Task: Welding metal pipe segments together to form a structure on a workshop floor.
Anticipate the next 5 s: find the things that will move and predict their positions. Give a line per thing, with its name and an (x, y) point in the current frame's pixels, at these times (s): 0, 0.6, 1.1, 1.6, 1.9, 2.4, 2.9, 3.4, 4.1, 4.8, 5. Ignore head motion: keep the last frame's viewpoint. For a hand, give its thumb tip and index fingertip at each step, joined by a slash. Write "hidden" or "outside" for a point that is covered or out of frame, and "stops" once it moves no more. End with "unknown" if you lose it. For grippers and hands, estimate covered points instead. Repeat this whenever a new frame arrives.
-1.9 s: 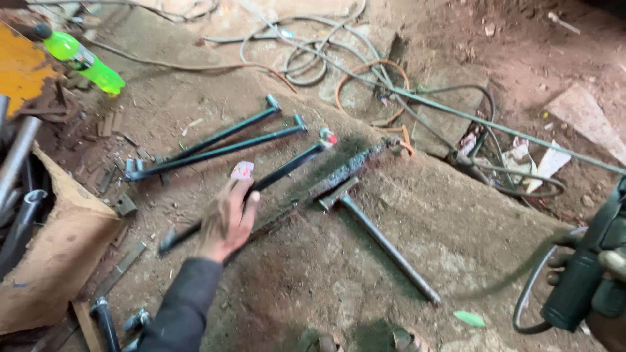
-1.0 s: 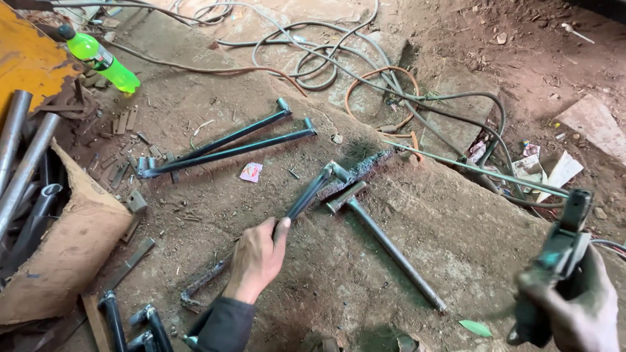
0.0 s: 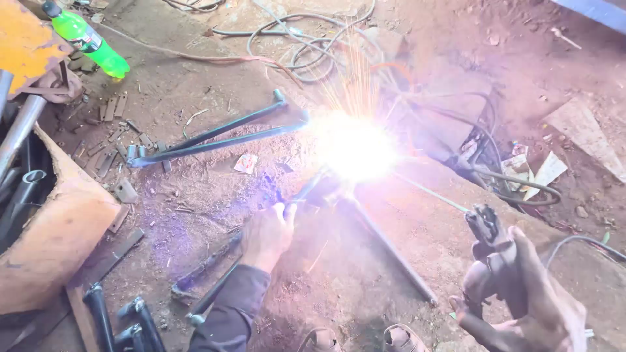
dark metal pipe with short end sleeves: (268, 233) (270, 230) (265, 226) (263, 226) (260, 224) stops
welding electrode holder with rod: (497, 262) (495, 258) (495, 254) (506, 285) (495, 287) (487, 284) (491, 287) (494, 283) (486, 275) stops
left hand: (291, 206)/(283, 217) (289, 210)/(281, 219) (289, 203)/(281, 210) (290, 203)/(284, 209) (290, 200)/(284, 206) (287, 202)/(285, 207) (287, 202)/(285, 206) (287, 202)/(285, 208) (288, 199)/(284, 202) stops
right hand: (464, 301)/(521, 227) (457, 291)/(521, 221) (466, 287)/(519, 220) (540, 273)/(602, 198) (509, 261)/(554, 201) (455, 303)/(502, 247) (450, 314)/(495, 256) (453, 323)/(491, 255) (448, 314)/(495, 246) (453, 314)/(494, 247) (449, 314)/(488, 244)

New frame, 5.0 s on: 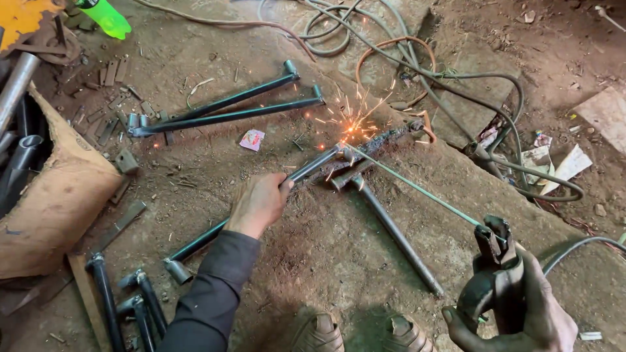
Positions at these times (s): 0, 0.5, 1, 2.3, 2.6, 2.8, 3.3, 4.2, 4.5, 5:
left hand: (290, 181)/(287, 183) (288, 182)/(285, 186) (288, 184)/(285, 190) (288, 183)/(283, 193) (289, 182)/(284, 190) (291, 180)/(283, 188) (280, 183)/(284, 184) (296, 184)/(284, 194) (299, 185)/(290, 197) (299, 183)/(289, 193)
right hand: (453, 308)/(503, 241) (456, 309)/(500, 242) (454, 310)/(502, 242) (458, 318)/(495, 245) (454, 320)/(492, 248) (457, 314)/(499, 243) (454, 301)/(481, 239) (475, 296)/(503, 247) (456, 316)/(504, 249) (448, 318)/(500, 249)

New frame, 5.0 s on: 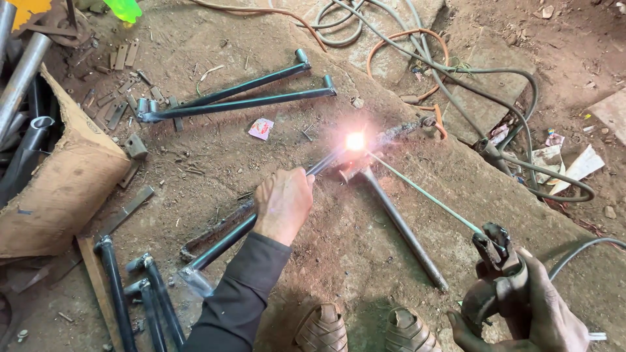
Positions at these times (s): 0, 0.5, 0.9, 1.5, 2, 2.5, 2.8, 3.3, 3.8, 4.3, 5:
welding electrode holder with rod: (502, 277) (507, 277) (504, 276) (509, 276) (504, 276) (571, 279) (507, 276) (499, 278) (534, 270) (543, 266) (496, 282)
right hand: (457, 317)/(516, 251) (474, 319)/(503, 260) (458, 317)/(514, 251) (464, 324)/(503, 251) (458, 313)/(516, 247) (544, 294)/(578, 273) (454, 310)/(506, 248) (454, 312)/(517, 250) (507, 287)/(538, 258) (513, 281)/(542, 245) (450, 317)/(496, 256)

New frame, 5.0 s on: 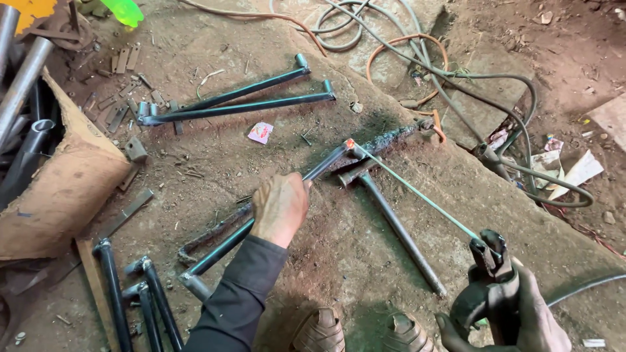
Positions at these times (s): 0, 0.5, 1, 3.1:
right hand: (447, 319)/(493, 257) (447, 318)/(494, 254) (445, 323)/(479, 262) (451, 317)/(500, 257)

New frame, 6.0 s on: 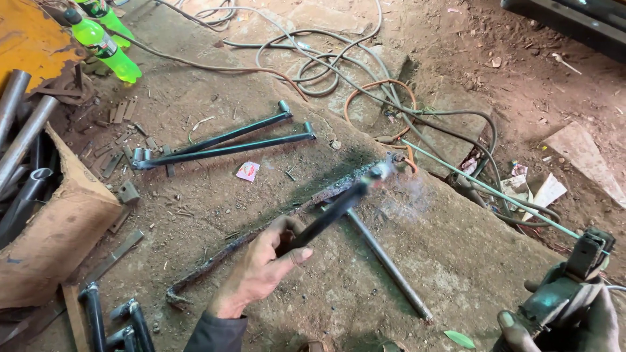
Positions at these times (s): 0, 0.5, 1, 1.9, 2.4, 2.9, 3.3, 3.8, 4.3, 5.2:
dark metal pipe with short end sleeves: (298, 242) (205, 181) (209, 196) (282, 121) (268, 132) (260, 133) (260, 135) (249, 145) stops
welding electrode holder with rod: hidden hidden hidden hidden (459, 283) (464, 284) (475, 287) (479, 287) (478, 282) (493, 282)
left hand: (310, 255)/(300, 247) (200, 152)/(214, 173) (203, 169)/(205, 190) (302, 102)/(300, 130) (276, 109)/(283, 130) (277, 110)/(284, 127) (276, 110)/(280, 133) (261, 119)/(262, 146) (263, 121)/(261, 148) (265, 123)/(264, 150)

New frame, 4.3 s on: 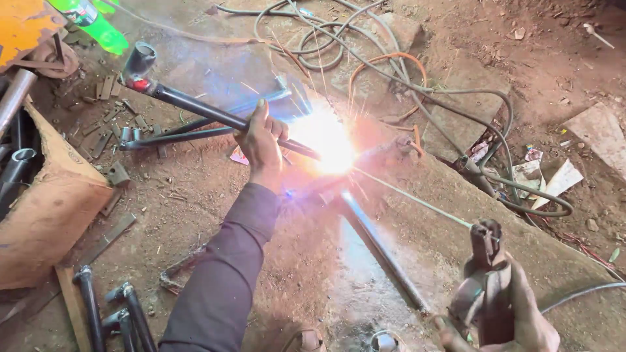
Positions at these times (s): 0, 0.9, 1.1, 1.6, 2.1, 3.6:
welding electrode holder with rod: (486, 276) (502, 277) (491, 277) (492, 276) (487, 274) (487, 273)
left hand: (262, 99)/(260, 128) (264, 100)/(263, 130) (265, 101)/(261, 129) (269, 105)/(274, 122) (269, 101)/(271, 118) (267, 102)/(266, 118)

